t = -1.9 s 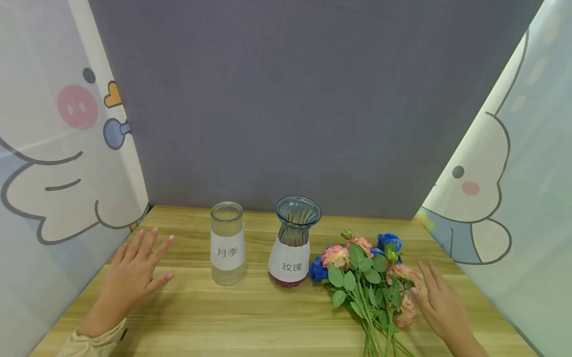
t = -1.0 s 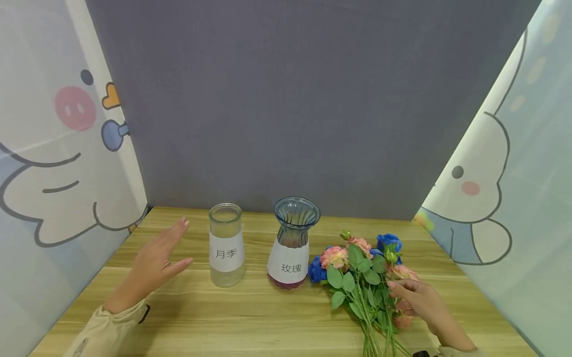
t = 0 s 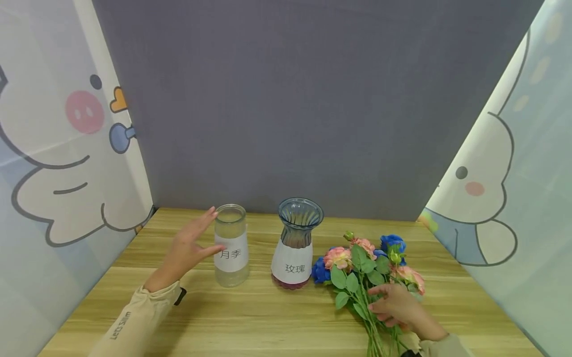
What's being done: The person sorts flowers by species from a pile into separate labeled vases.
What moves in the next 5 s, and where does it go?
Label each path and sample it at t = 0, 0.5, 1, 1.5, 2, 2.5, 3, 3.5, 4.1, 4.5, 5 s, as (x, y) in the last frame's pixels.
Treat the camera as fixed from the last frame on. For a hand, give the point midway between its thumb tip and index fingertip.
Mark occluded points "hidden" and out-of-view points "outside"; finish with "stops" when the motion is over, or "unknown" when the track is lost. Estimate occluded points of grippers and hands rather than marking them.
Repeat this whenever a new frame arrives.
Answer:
pink rose sprig with bud: (358, 271) (358, 271) (357, 270) (356, 269) (354, 267) (353, 264) (372, 246) (404, 239) (415, 226) (420, 216) (417, 210)
right hand: (372, 309) (368, 310) (365, 311) (365, 310) (358, 306) (355, 308) (365, 282) (371, 264) (373, 245) (373, 237) (368, 229)

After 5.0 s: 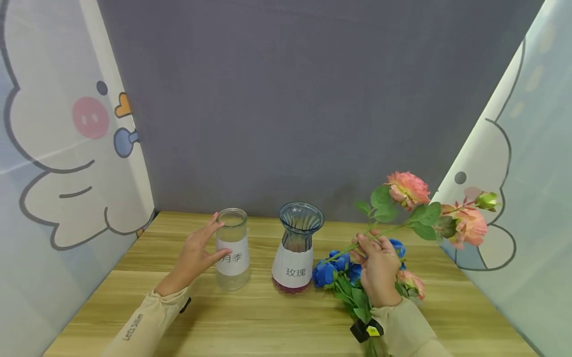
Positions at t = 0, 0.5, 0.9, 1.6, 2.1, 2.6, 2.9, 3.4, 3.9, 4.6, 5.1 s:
pink rose sprig with bud: (416, 214) (410, 206) (392, 201) (360, 200) (337, 195) (325, 172) (315, 159) (302, 151) (278, 158) (258, 172) (253, 174)
right hand: (368, 233) (361, 227) (345, 224) (313, 224) (287, 220) (274, 195) (268, 182) (261, 174) (245, 184) (236, 198) (236, 202)

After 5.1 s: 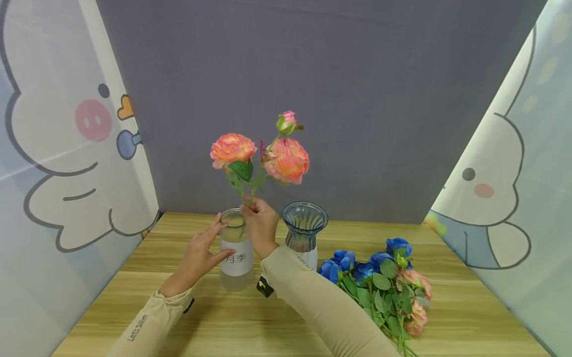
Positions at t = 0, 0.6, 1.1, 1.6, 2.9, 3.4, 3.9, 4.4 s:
pink rose sprig with bud: (255, 175) (252, 175) (238, 195) (241, 212) stops
pink rose sprig with bud: (408, 298) (408, 298) (408, 298) (408, 298) (408, 298) (408, 298) (422, 304) (419, 304)
right hand: (238, 203) (238, 204) (238, 207) (247, 232) (282, 288) (351, 278) (399, 303) (421, 331)

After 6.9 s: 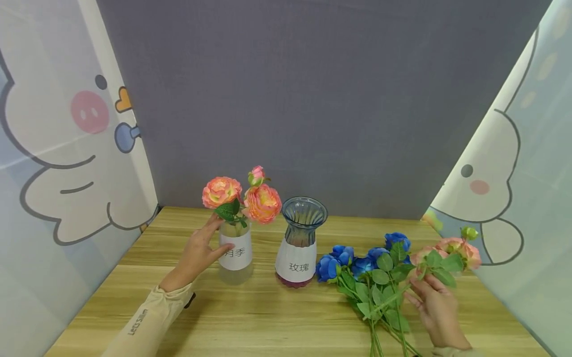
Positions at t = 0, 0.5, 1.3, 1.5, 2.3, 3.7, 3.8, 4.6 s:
pink rose sprig with bud: (436, 264) (447, 261) (415, 243) (402, 240) (365, 230) (331, 199) (333, 194) (309, 159)
right hand: (424, 276) (426, 271) (389, 254) (374, 252) (333, 243) (296, 202) (299, 196) (276, 175)

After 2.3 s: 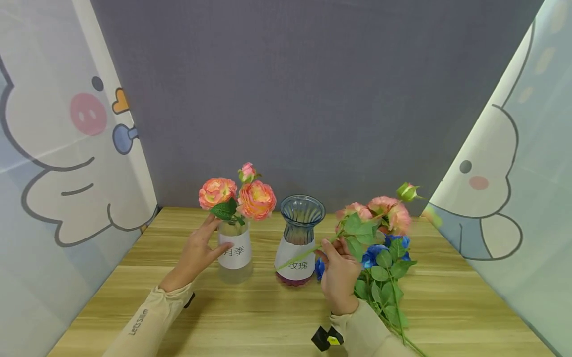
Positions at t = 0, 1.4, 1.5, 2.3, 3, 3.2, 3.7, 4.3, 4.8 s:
pink rose sprig with bud: (362, 227) (327, 196) (329, 192) (305, 156) (292, 144) (284, 142) (273, 162) (256, 185) (268, 189)
right hand: (330, 241) (293, 200) (295, 194) (272, 174) (264, 170) (260, 171) (250, 188) (240, 206) (239, 210)

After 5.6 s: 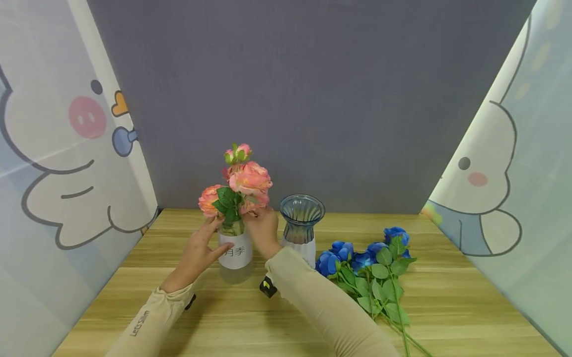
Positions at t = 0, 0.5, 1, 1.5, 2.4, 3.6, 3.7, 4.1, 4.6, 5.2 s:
blue rose with leafy stem: (391, 271) (391, 271) (391, 271) (391, 271) (391, 271) (391, 271) (391, 271) (393, 270) (397, 266) (409, 241)
left hand: (223, 236) (223, 236) (225, 235) (220, 234) (279, 247) (293, 238) stops
right hand: (238, 213) (240, 222) (240, 260) (257, 284) (337, 292) (406, 296) (405, 300) (402, 306) (398, 297) (404, 265)

